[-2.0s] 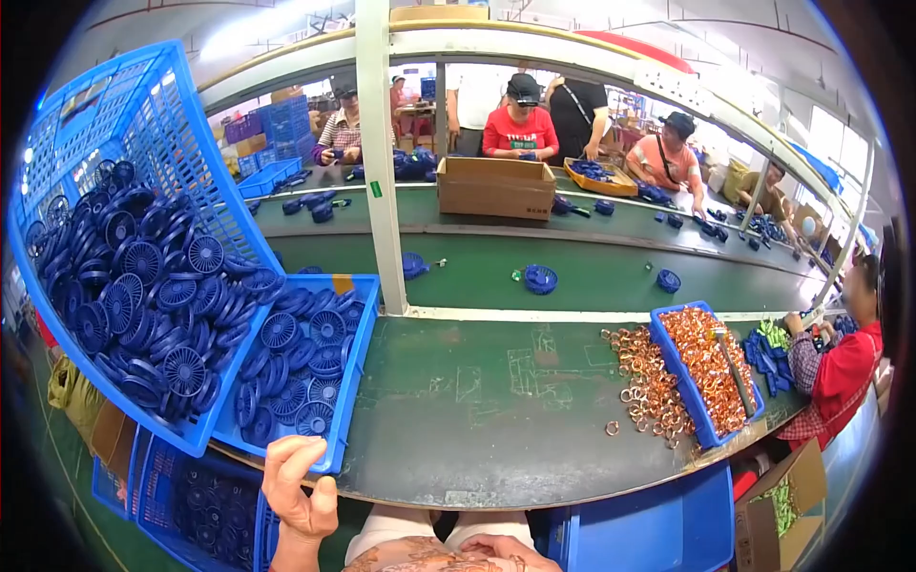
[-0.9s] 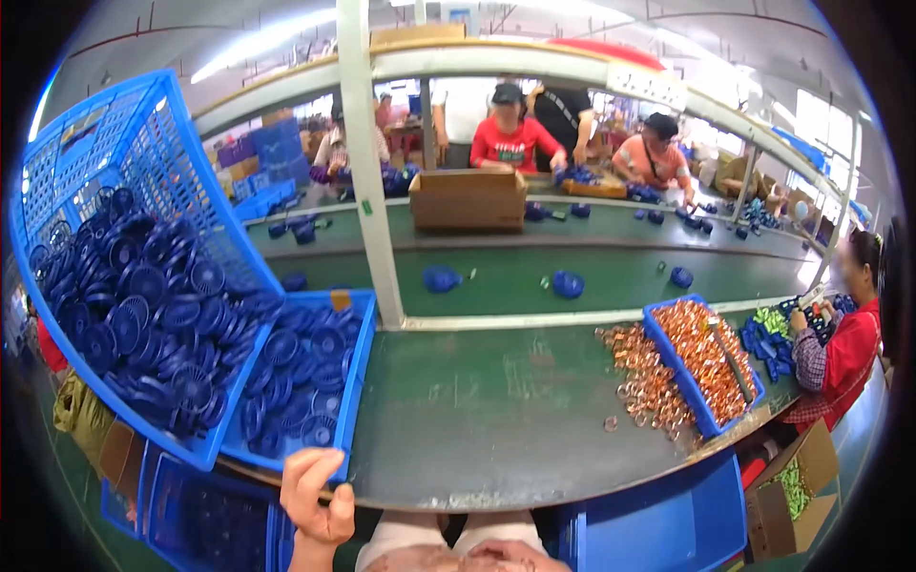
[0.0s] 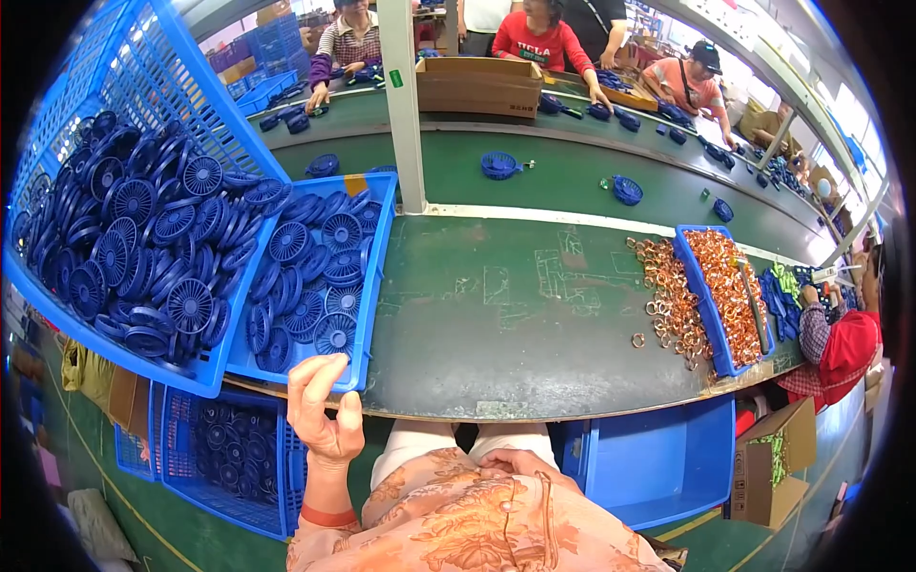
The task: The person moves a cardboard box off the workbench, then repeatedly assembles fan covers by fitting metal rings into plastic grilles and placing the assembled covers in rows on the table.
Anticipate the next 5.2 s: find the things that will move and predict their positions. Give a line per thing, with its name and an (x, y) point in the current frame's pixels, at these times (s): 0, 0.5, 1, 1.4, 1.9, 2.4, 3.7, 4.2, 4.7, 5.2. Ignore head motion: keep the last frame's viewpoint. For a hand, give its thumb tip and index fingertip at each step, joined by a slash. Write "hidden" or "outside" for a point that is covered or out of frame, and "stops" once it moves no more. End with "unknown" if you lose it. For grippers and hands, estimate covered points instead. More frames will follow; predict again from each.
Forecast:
yellow-headed mallet with black handle: (750, 302) (750, 302) (750, 302) (750, 302) (750, 302) (750, 302) (750, 302) (750, 302) (753, 303) (727, 213)
left hand: (353, 394)/(338, 360) (353, 380)/(341, 351) (349, 378)/(338, 349) (353, 363)/(346, 335) (345, 356)/(324, 325) (334, 359)/(326, 324) (341, 362)/(326, 331) (333, 360)/(322, 332) (349, 357)/(334, 329) (349, 375)/(332, 341)
right hand: (483, 473)/(480, 463) (487, 457)/(475, 464) (487, 466)/(476, 462) (486, 462)/(479, 459) (544, 403)/(540, 396) (628, 360)/(639, 347) (662, 310)/(675, 308) (665, 300)/(671, 296) (752, 326)/(765, 326) (719, 259)/(716, 267)

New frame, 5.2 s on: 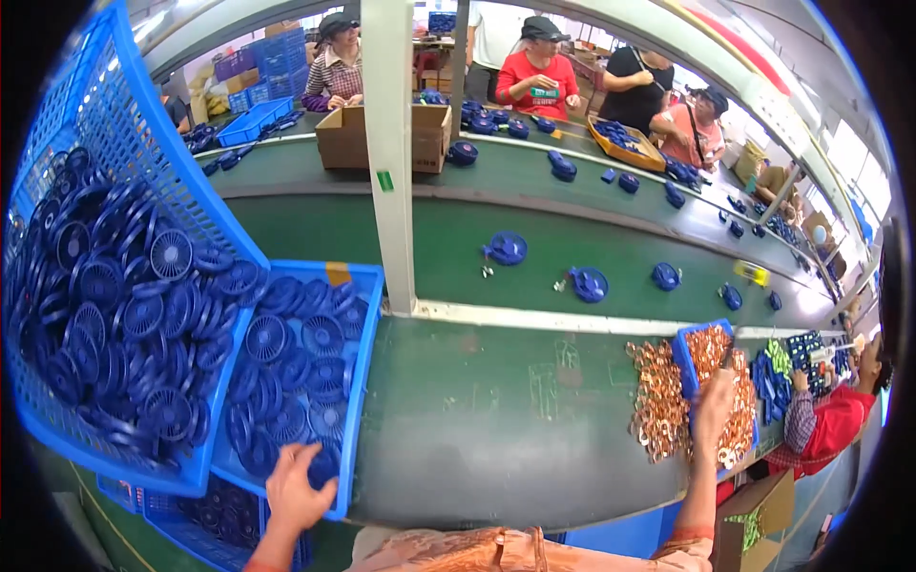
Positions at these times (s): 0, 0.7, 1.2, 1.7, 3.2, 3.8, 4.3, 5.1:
brown cardboard box: (358, 139) (460, 92) (445, 162) (567, 295) (552, 354) (552, 354) (552, 354) (564, 363)
yellow-headed mallet with black handle: (736, 332) (531, 100) (530, 261) (613, 421) (748, 401) stops
left hand: (337, 484)/(319, 450) (353, 474)/(342, 454) (342, 490)/(328, 449) (332, 466)/(319, 436) (319, 459)/(310, 439) (324, 461)/(315, 443) (315, 456)/(310, 446) (452, 368)/(470, 362)
right hand: (719, 374)/(715, 378) (487, 151)/(484, 157) (565, 291)/(566, 296) (631, 448)/(626, 443) (756, 457)/(761, 436) (748, 421)/(756, 408) (688, 395)/(702, 370) (654, 443)/(678, 420)

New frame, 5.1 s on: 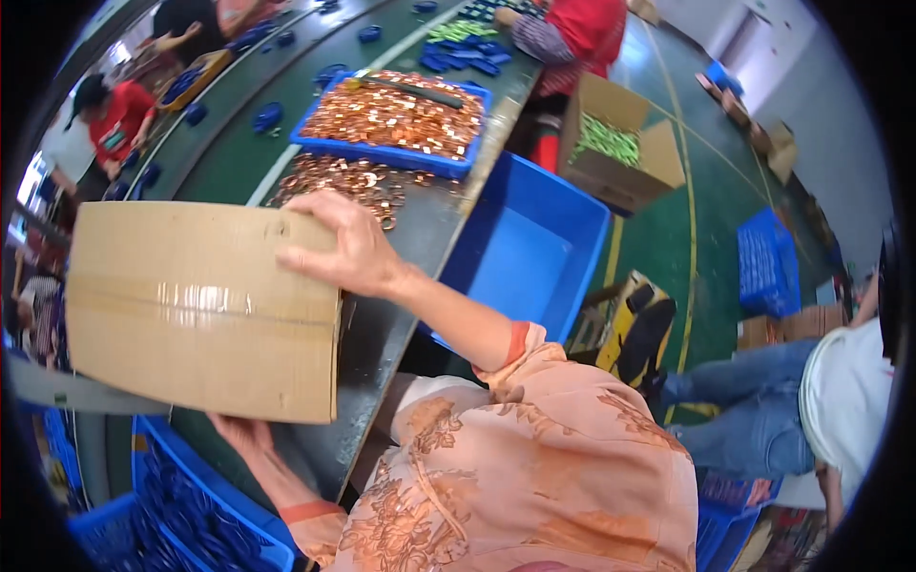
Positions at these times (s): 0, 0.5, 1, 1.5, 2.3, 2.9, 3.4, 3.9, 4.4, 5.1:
brown cardboard box: (205, 307) (429, 191) (550, 247) (501, 261) (512, 273) stops
left hand: (207, 395)/(216, 371) (407, 302)/(363, 236) (565, 316)/(554, 281) (537, 337)/(541, 297) (429, 328)/(420, 291) (437, 329)/(431, 302) (422, 331)/(418, 307) (423, 326)/(422, 291) (428, 311)/(428, 273) (398, 398)/(392, 380)
right hand: (288, 258)/(295, 211) (539, 261)/(524, 243) (639, 264)/(645, 238) (546, 273)/(562, 258) (459, 198)/(457, 194) (469, 206)/(476, 206) (478, 212)/(482, 211) (503, 206)/(502, 208) (355, 200)/(350, 188) (397, 213)/(398, 192)

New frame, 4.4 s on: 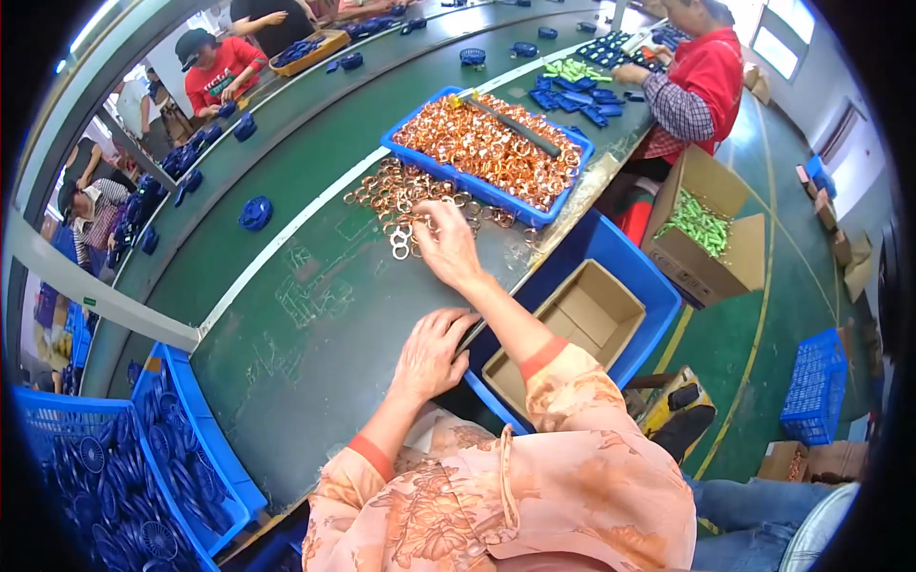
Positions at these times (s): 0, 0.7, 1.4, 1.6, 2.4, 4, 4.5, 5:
brown cardboard box: (572, 329) (572, 329) (572, 329) (572, 329) (543, 327) (511, 345) stops
left hand: (462, 355)/(473, 318) (406, 426)/(405, 409) (369, 439)/(372, 430) (368, 445)/(372, 435) (391, 446)/(398, 438) (338, 500)/(326, 492) (288, 439)/(284, 437) (312, 467)/(308, 467)
right hand: (420, 225)/(419, 211) (463, 246)/(469, 226) (583, 394)/(613, 381) (576, 391)/(607, 364) (558, 362)/(573, 356) (473, 407)/(473, 404) (420, 351)/(422, 349) (429, 369)/(429, 367)

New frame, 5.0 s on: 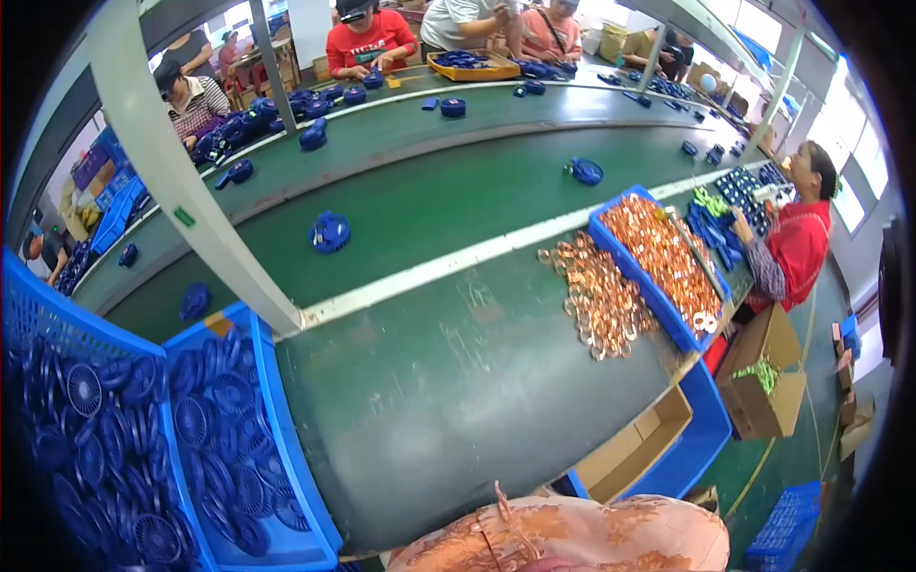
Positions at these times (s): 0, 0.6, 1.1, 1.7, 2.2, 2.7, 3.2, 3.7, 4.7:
round blue plastic fan grille: hidden hidden hidden hidden (410, 399) (431, 404) (407, 427) (415, 426) (431, 424)
copper metal ring: hidden hidden hidden hidden (571, 342) (512, 342) (466, 409) (450, 421) (431, 425)
left hand: (358, 484)/(348, 480) (386, 549)/(366, 546) (374, 508)/(366, 487) (236, 411)/(228, 409) (393, 406)/(375, 383) (431, 409)/(425, 392) (386, 418)/(398, 411) (397, 422)/(405, 413) (423, 427)/(426, 410)
right hand: (522, 430)/(519, 426) (610, 392)/(627, 364) (568, 346)/(572, 330) (547, 355)/(550, 341) (563, 340)/(568, 335) (511, 352)/(517, 350) (468, 402)/(456, 394) (460, 418)/(450, 401) (442, 428)/(436, 412)

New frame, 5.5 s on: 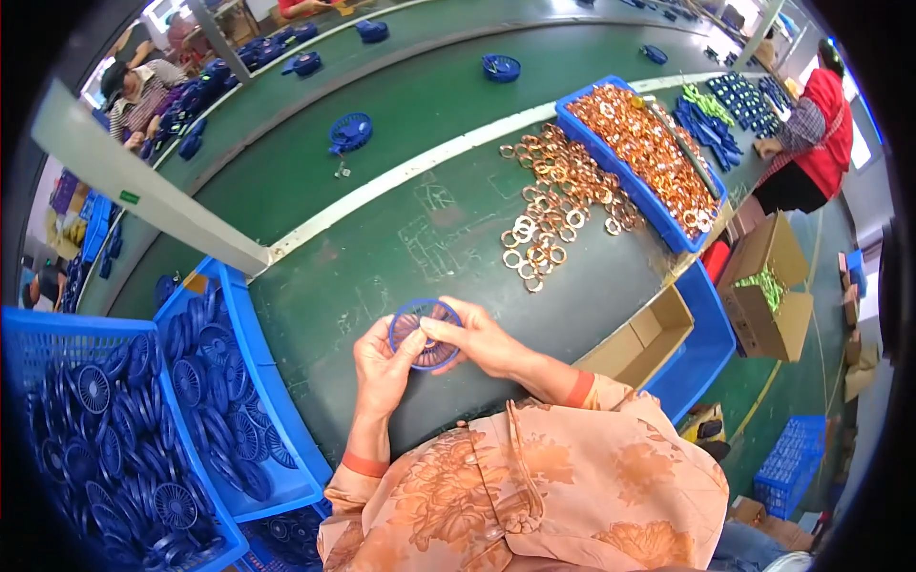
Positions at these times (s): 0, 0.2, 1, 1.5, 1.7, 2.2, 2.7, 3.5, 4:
round blue plastic fan grille: (426, 335) (428, 289) (473, 168) stops
round blue plastic fan grille: hidden hidden hidden hidden hidden (242, 396) (239, 408) (366, 357) (385, 374)
copper metal ring: (426, 337) (430, 290) (473, 168) stops
copper metal ring: hidden hidden hidden (485, 278) (454, 304) (409, 337) (395, 334) (364, 361) (385, 376)
left hand: (421, 333)/(419, 319) (424, 293)/(418, 275) (496, 196)/(498, 179) (293, 287)/(288, 268) (244, 368)/(228, 356) (271, 392)/(234, 367) (222, 391)/(233, 410) (363, 351)/(378, 342) (382, 351)/(397, 347)
right hand: (425, 320)/(416, 319) (440, 271)/(440, 261) (546, 181)/(542, 184) (491, 269)/(488, 260) (458, 295)/(452, 287) (430, 324)/(419, 313) (414, 335)/(401, 317) (395, 359)/(381, 340) (410, 367)/(395, 353)

